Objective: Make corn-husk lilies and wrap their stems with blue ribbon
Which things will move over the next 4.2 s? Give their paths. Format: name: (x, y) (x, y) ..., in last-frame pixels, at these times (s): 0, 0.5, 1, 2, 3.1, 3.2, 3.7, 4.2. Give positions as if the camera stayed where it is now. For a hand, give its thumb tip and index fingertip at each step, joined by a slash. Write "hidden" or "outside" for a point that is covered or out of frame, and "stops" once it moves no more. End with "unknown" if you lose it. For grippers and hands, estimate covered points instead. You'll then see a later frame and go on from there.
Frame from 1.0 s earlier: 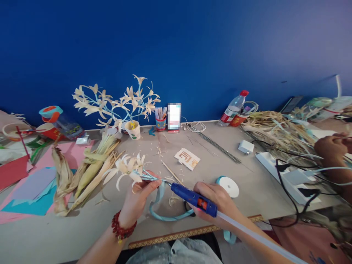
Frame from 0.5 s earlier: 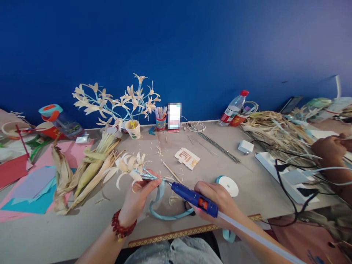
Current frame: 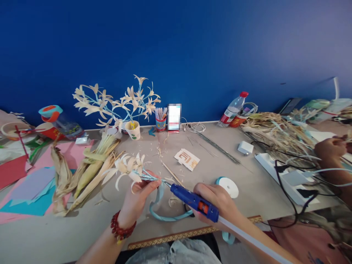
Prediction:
blue hot glue gun: (195, 202) (196, 193) (196, 167) (198, 176) stops
corn-husk lily sprig: (132, 168) (130, 169) (128, 166) (127, 164) (134, 171) (134, 175) (134, 183) (117, 204)
light blue ribbon: (159, 216) (160, 217) (160, 217) (159, 217) (163, 211) (166, 212) (178, 209) (176, 213)
left hand: (158, 180)/(156, 178) (157, 180)/(155, 179) (155, 181)/(152, 178) (154, 179)/(151, 177) (160, 184)/(159, 185) (161, 186)/(161, 188) (164, 196)/(164, 197) (163, 207)/(162, 205)
right hand: (194, 204)/(199, 202) (197, 195)/(201, 193) (203, 172)/(199, 164) (209, 182)/(202, 173) (169, 201)/(165, 202) (172, 200)/(169, 202) (175, 190)/(180, 190) (167, 199)/(173, 195)

